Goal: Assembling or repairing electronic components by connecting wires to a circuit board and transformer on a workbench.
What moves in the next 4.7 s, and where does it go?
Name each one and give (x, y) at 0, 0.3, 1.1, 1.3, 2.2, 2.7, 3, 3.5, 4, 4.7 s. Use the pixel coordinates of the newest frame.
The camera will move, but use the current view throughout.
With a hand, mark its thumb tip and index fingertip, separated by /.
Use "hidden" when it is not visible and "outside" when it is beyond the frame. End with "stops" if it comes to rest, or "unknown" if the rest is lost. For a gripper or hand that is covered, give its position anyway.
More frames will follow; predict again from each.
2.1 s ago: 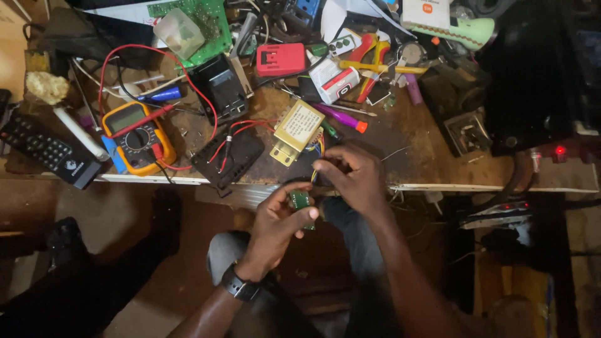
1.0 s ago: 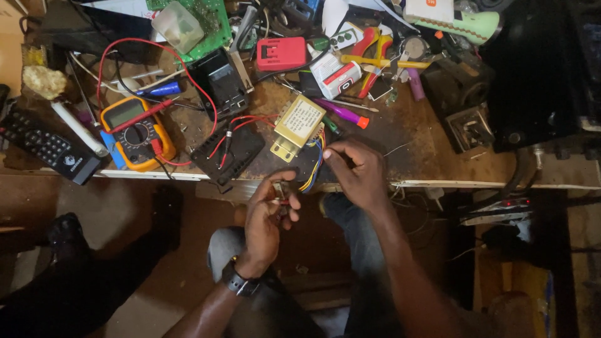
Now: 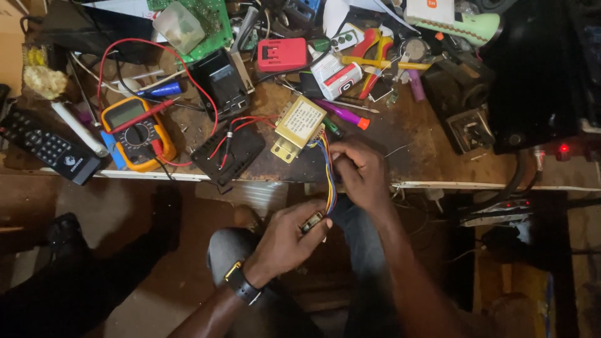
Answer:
small green and brown circuit board: (311, 222) (308, 220) (300, 216) (293, 213) (303, 213) (306, 220) (303, 217) (313, 232) (322, 242) (320, 245)
multicoloured transformer wire bundle: (331, 182) (329, 183) (328, 188) (327, 189) (328, 185) (331, 188) (333, 195) (334, 196) (341, 195) (349, 193)
left hand: (330, 222)/(333, 208) (328, 219)/(332, 207) (324, 216)/(326, 211) (319, 216)/(325, 211) (325, 213)/(329, 208) (329, 221)/(335, 219) (328, 217)/(329, 216) (342, 237)/(339, 240) (349, 246)/(349, 244) (352, 249)/(351, 249)
right hand: (338, 151)/(325, 151) (328, 163)/(320, 159) (320, 172)/(321, 171) (316, 180)/(308, 165) (310, 183)/(310, 173) (348, 222)/(338, 207) (341, 244)/(328, 237) (347, 255)/(342, 254) (362, 237)/(351, 226) (365, 218)/(353, 210)

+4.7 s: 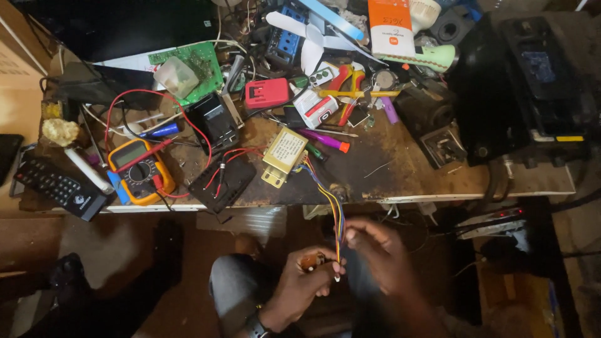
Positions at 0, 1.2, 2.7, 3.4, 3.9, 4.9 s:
red and yellow pliers: (350, 86) (347, 81) (349, 79) (394, 66) (424, 43) (416, 147)
yellow toothbrush: (360, 94) (360, 94) (354, 137) stops
small white and red carton: (316, 107) (316, 107) (305, 120) (290, 116) stops
right hand: (351, 233)/(341, 226) (345, 107)/(348, 116) (350, 70)/(345, 85) (442, 65)/(431, 75) (500, 40)/(478, 58) (468, 151)/(451, 171)

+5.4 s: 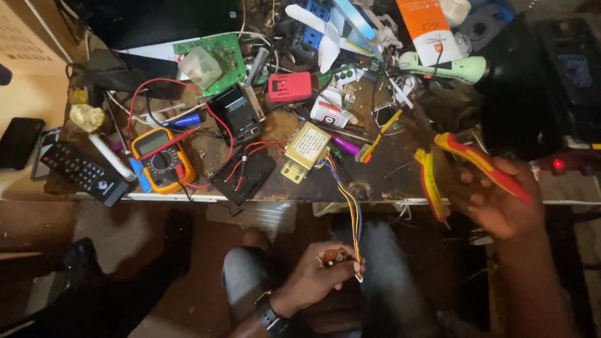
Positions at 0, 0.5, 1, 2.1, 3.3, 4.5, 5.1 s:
small green and brown circuit board: (332, 256) (333, 255) (331, 255) (333, 254) (329, 255) (324, 260) (306, 273)
multicoloured transformer wire bundle: (354, 208) (354, 206) (352, 207) (352, 207) (351, 205) (346, 212) (342, 221)
red and yellow pliers: (440, 155) (437, 149) (467, 135) (439, 182) (414, 156) (419, 161) (475, 269)
left hand: (361, 265)/(361, 270) (362, 263)/(362, 265) (360, 263)/(360, 267) (360, 263)/(359, 268) (354, 263)/(354, 268) (353, 268)/(353, 271) (331, 275)/(335, 271)
right hand: (500, 162)/(488, 185) (454, 160)/(449, 171) (422, 184)/(439, 185) (430, 217)/(448, 226) (403, 4)/(404, 10) (410, 183)/(426, 173) (496, 317)/(476, 264)

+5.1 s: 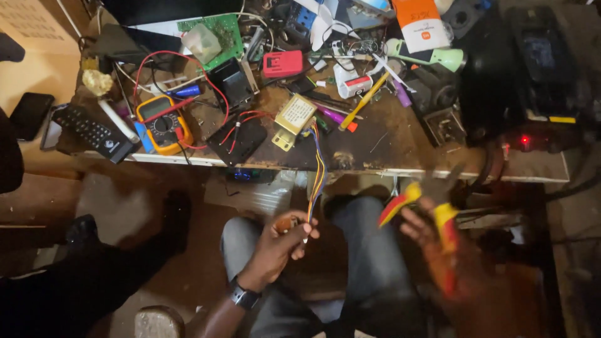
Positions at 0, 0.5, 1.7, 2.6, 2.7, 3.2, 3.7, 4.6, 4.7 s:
small green and brown circuit board: (287, 224) (282, 227) (274, 221) (279, 221) (275, 221) (273, 218) (263, 216) (270, 218) (273, 219)
red and yellow pliers: (429, 207) (321, 246) (333, 241) (321, 251) (320, 250) (319, 249) (333, 253) (329, 240) (328, 235)
left hand: (309, 225)/(314, 224) (301, 224)/(300, 231) (296, 216)/(298, 219) (303, 216)/(299, 223) (298, 216)/(296, 222) (295, 217)/(294, 223) (286, 211)/(286, 209) (291, 213)/(291, 216) (294, 217)/(294, 219)
right hand: (450, 250)/(436, 210) (338, 284)/(328, 238) (346, 278)/(333, 256) (324, 285)/(334, 272) (337, 271)/(345, 249) (347, 271)/(338, 277) (362, 284)/(334, 281) (345, 276)/(325, 255) (343, 271)/(324, 250)

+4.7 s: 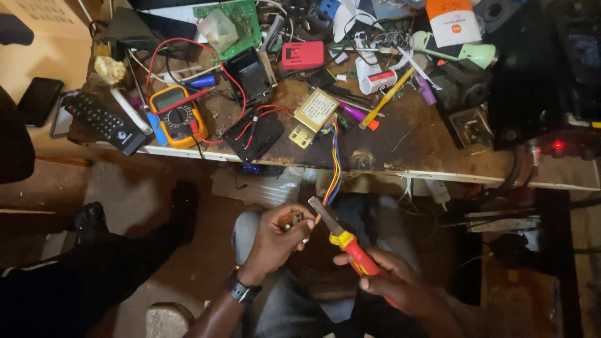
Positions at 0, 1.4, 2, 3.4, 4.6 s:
red and yellow pliers: (347, 244) (340, 245) (336, 244) (332, 240) (333, 239)
right hand: (360, 283)/(340, 258) (352, 281)/(345, 276) (348, 279)/(338, 268) (340, 259)/(336, 258) (337, 268)/(330, 259)

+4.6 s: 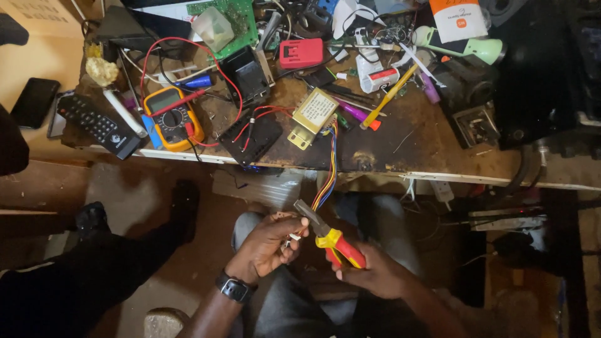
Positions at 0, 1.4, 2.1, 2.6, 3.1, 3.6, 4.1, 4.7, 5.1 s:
small green and brown circuit board: (282, 219) (287, 219) (286, 217) (279, 214) (278, 214) (290, 218) (297, 219) (297, 224) (292, 222)
multicoloured transformer wire bundle: (332, 177) (334, 176) (340, 176) (338, 175) (337, 173) (342, 173) stops
red and yellow pliers: (333, 243) (335, 240) (333, 240) (331, 239) (332, 238) (334, 237) (332, 236) (347, 246) (344, 253)
left hand: (308, 219)/(304, 232) (311, 220)/(307, 230) (310, 214)/(309, 226) (306, 213)/(305, 223) (307, 213)/(304, 221) (312, 216)/(311, 220) (311, 216)/(310, 217) (318, 220)/(316, 219) (314, 218)/(314, 222)
right hand: (337, 273)/(330, 263) (336, 272)/(329, 253) (336, 264)/(326, 255) (337, 272)/(331, 257) (341, 269)/(327, 253) (336, 259)/(326, 248) (337, 267)/(327, 256) (354, 285)/(353, 272) (364, 292)/(343, 267)

